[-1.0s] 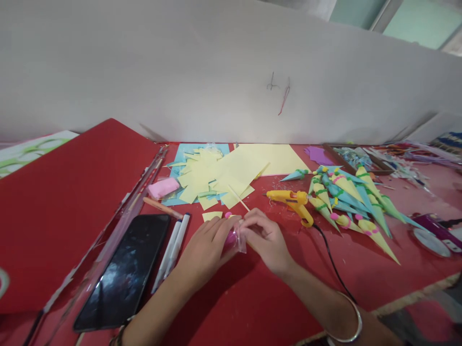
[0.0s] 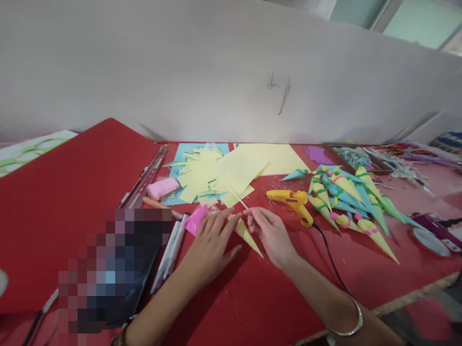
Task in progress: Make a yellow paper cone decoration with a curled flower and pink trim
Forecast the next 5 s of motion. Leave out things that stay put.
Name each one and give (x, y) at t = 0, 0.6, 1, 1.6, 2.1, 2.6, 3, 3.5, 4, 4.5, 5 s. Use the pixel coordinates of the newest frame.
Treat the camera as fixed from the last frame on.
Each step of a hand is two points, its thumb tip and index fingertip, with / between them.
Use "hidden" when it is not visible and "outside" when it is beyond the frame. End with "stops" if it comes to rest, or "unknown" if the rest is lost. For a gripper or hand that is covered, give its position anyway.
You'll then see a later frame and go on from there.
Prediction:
yellow paper cone with pink trim: (245, 234) (237, 242) (237, 239) (246, 235) (246, 234) (243, 230) (244, 231) (236, 227) stops
small piece of pink clay: (250, 213) (245, 218) (241, 221) hidden hidden hidden hidden hidden hidden hidden hidden
left hand: (235, 241)/(241, 219) (230, 238)/(235, 220) (236, 238)/(239, 215) (239, 238)/(241, 218) (237, 234)/(241, 219) (244, 246)/(251, 244) (237, 231)/(234, 239) (240, 235)/(231, 242) (243, 236)/(239, 236) (243, 237)/(241, 233) (245, 238)/(242, 232)
right hand: (253, 211)/(245, 214) (249, 214)/(244, 211) (245, 218)/(241, 214) (245, 218)/(241, 218) (256, 213)/(251, 220) (251, 220)/(250, 225) (251, 213)/(247, 213) (241, 224)/(239, 223) (246, 223)/(246, 222) (243, 224)/(240, 223) (243, 225)/(239, 225)

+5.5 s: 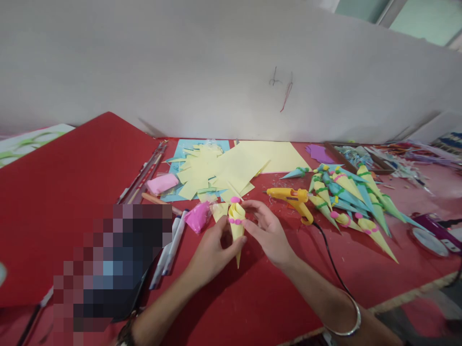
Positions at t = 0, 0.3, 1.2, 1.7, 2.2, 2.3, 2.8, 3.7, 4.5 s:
bag of bright pink clay: (198, 217) (198, 217) (198, 217) (198, 217) (203, 215) (205, 212) (214, 221) (232, 237) (211, 202)
yellow paper cone with pink trim: (237, 227) (237, 227) (237, 228) (237, 225) (239, 228) (238, 227) (232, 238) stops
left hand: (243, 236)/(241, 228) (244, 236)/(243, 224) (244, 237)/(241, 226) (242, 234)/(246, 229) (211, 213)/(208, 204) (210, 216)/(204, 198) (213, 222)/(220, 203) (231, 238)/(243, 220) (214, 223)/(217, 199)
right hand: (242, 221)/(242, 207) (242, 222)/(241, 208) (242, 224)/(242, 209) (238, 230)/(237, 203) (238, 222)/(244, 202) (238, 225)/(242, 204) (240, 224)/(240, 210) (237, 232)/(234, 236) (248, 211)/(244, 214)

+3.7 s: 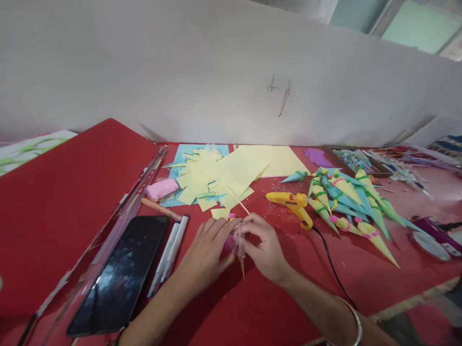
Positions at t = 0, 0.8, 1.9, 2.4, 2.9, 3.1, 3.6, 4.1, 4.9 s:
bag of bright pink clay: (232, 242) (210, 207) (194, 225) stops
yellow paper cone with pink trim: (241, 259) (241, 259) (238, 242) (237, 239) (236, 238) (235, 234) (233, 230) stops
left hand: (231, 243)/(242, 224) (213, 228)/(216, 204) (234, 236)/(239, 220) (238, 245)/(236, 220) (234, 244)/(234, 212) (231, 238)/(232, 211) (233, 235)/(235, 219) (231, 230)/(233, 216) (233, 230)/(236, 216)
right hand: (236, 237)/(233, 241) (248, 216)/(243, 219) (248, 216)/(243, 215) (248, 216)/(245, 219) (247, 215)/(243, 215) (250, 213)/(245, 209) (253, 212)/(253, 217) (249, 216)/(244, 223) (246, 220)/(242, 217)

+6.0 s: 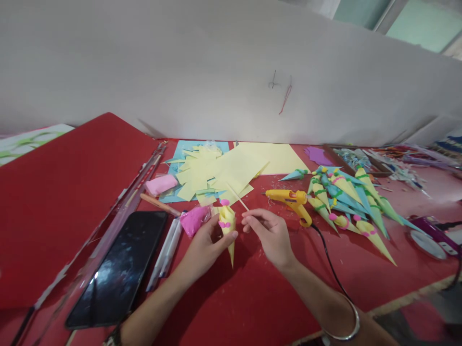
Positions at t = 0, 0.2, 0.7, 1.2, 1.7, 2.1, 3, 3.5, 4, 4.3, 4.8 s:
bag of bright pink clay: (193, 220) (193, 220) (193, 220) (193, 220) (193, 220) (193, 220) (193, 220) (193, 220) (193, 220) (193, 220) (205, 213)
yellow paper cone with pink trim: (228, 229) (228, 229) (228, 228) (231, 229) (231, 229) (232, 231) (231, 233) (231, 234) (231, 236) (231, 239) (235, 236)
left hand: (237, 230)/(237, 216) (237, 231)/(238, 216) (237, 230)/(237, 216) (238, 229)/(242, 219) (239, 230)/(243, 219) (239, 232)/(243, 215) (238, 236)/(245, 221) (238, 238)/(244, 221) (238, 240)/(245, 230) (241, 243)/(245, 223) (208, 217)/(204, 200)
right hand: (246, 217)/(242, 216) (247, 216)/(244, 211) (250, 213)/(243, 214) (245, 219)/(240, 217) (241, 225)/(235, 223) (240, 226)/(241, 214) (237, 231)/(236, 218) (236, 233)/(236, 219) (238, 230)/(233, 216) (236, 228)/(232, 220) (238, 224)/(235, 224)

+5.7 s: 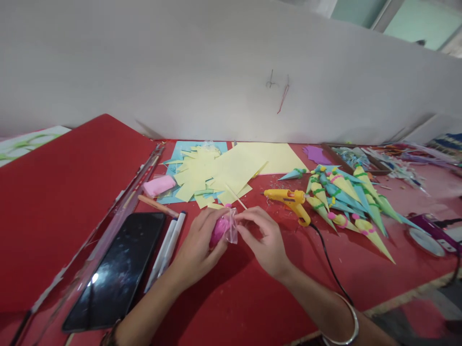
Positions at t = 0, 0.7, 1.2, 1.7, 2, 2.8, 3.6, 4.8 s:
bag of bright pink clay: (224, 230) (230, 233) (199, 214) (192, 212) stops
yellow paper cone with pink trim: (224, 209) (224, 209) (224, 209) (221, 220) (224, 221) (219, 222) (218, 223) (223, 220)
small piece of pink clay: hidden hidden (246, 209) (243, 221) hidden hidden hidden hidden
left hand: (224, 233)/(232, 212) (222, 237)/(239, 217) (202, 216)/(200, 195) (223, 227)/(221, 210) (222, 228)/(223, 215) (218, 227)/(224, 210) (223, 226)/(227, 209) (225, 222)/(231, 210)
right hand: (239, 227)/(230, 221) (235, 231)/(232, 235) (252, 210)/(244, 208) (240, 221)/(242, 222) (246, 213)/(238, 219) (243, 217)/(241, 221) (242, 219)/(236, 219) (237, 222)/(233, 223)

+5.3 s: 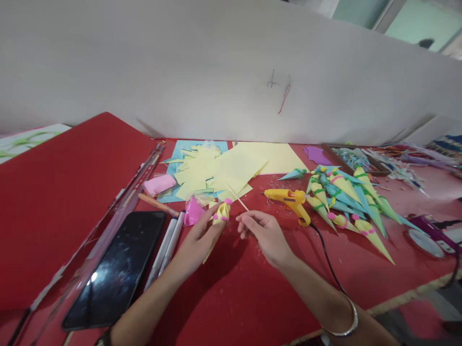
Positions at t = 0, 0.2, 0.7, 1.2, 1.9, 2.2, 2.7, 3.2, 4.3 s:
yellow paper cone with pink trim: (219, 220) (221, 225) (230, 231) (231, 232) (232, 228) (232, 228) (233, 227) (231, 227) (227, 241)
left hand: (219, 219)/(226, 204) (220, 221)/(227, 205) (234, 228)/(233, 207) (236, 229)/(235, 208) (236, 230)/(236, 207) (236, 231)/(237, 208) (236, 231)/(236, 209) (235, 229)/(232, 205) (243, 251)/(242, 223)
right hand: (241, 217)/(236, 220) (240, 219)/(237, 214) (235, 228)/(230, 224) (238, 225)/(230, 224) (235, 226)/(240, 205) (235, 227)/(233, 211) (235, 227)/(233, 210) (234, 229)/(229, 211) (240, 250)/(229, 209)

